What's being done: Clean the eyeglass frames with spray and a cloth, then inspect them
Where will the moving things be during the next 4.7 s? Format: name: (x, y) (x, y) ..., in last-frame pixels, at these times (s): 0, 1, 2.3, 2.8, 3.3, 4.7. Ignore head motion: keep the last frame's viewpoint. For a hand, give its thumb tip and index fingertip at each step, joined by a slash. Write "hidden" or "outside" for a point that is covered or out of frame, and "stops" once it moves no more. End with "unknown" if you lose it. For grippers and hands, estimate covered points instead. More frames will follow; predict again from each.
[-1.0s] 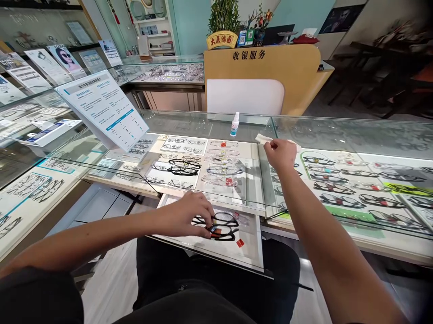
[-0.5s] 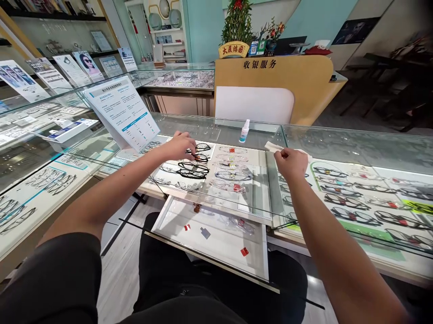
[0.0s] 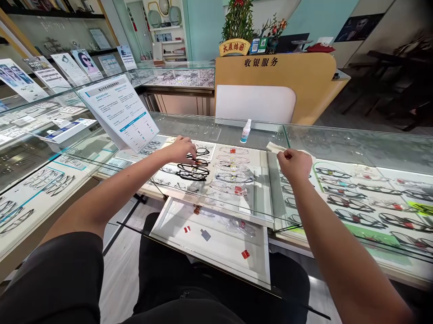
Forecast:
black eyeglass frame with red tag: hidden hidden hidden hidden (217, 197) (201, 146)
left hand: (195, 164)/(193, 162) (198, 153)/(199, 152) unknown

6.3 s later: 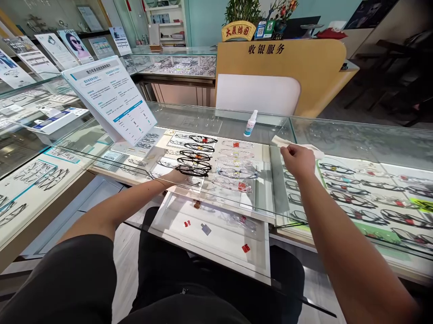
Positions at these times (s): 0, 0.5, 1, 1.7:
thin dark-rimmed eyeglass frame: hidden (189, 183) (189, 186) (160, 178)

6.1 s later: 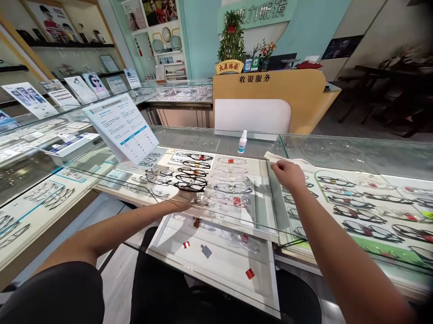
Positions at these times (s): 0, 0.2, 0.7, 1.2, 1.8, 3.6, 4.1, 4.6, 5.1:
brownish translucent eyeglass frame: (196, 200) (191, 222) (170, 216) (166, 161) (163, 166) stops
pale clear eyeglass frame: hidden hidden hidden hidden hidden hidden hidden (198, 200) (166, 203)
left hand: (196, 209)/(196, 206) (187, 225)/(188, 223) (158, 221)/(156, 218) (165, 165)/(165, 162) (164, 166)/(166, 166) unknown

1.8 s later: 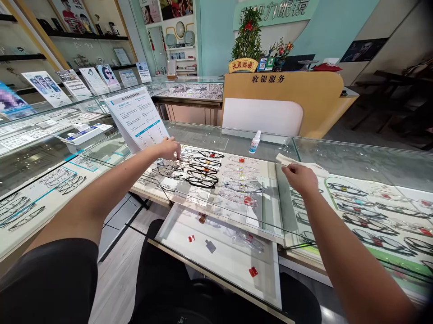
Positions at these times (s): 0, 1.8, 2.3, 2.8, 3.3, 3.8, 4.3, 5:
pale clear eyeglass frame: hidden hidden hidden (205, 196) (182, 194) (180, 151) stops

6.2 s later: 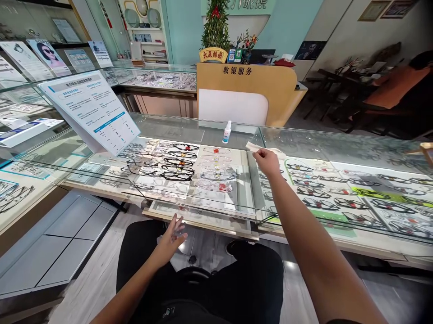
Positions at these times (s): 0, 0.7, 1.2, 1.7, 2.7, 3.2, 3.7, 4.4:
thin dark-rimmed eyeglass frame: (143, 168) (143, 168) (143, 168) (143, 168) (143, 168) (143, 168) (142, 166) (149, 156)
clear pink eyeglass frame: hidden hidden hidden hidden (197, 162) (117, 143) stops
left hand: (186, 231)/(175, 211) (205, 250)/(204, 245) (218, 277)/(215, 274) unknown
right hand: (254, 156)/(257, 160) (250, 158)/(252, 162) (244, 162)/(245, 158) (243, 162)/(245, 156) (244, 162)/(247, 158) (152, 166)/(155, 169) (139, 166)/(143, 169) (147, 156)/(150, 160)

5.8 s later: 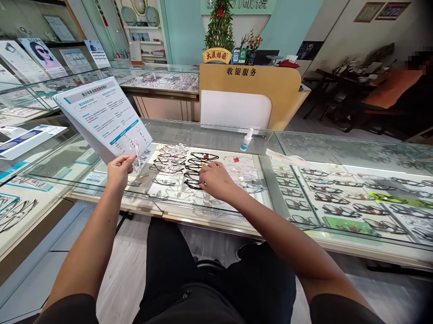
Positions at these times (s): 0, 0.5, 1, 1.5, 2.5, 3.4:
clear pink eyeglass frame: (136, 155) (136, 153) (136, 152) (136, 152) (151, 150) (230, 128)
left hand: (137, 158)/(134, 158) (136, 157)/(134, 157) (136, 157)/(134, 157) (138, 158)/(134, 157) (151, 153)/(148, 151) (228, 136)/(224, 140)
right hand: (200, 183)/(202, 186) (201, 180)/(202, 182) (201, 173)/(203, 174) (201, 172)/(204, 170) (239, 174)/(239, 176) (229, 139)/(227, 143)

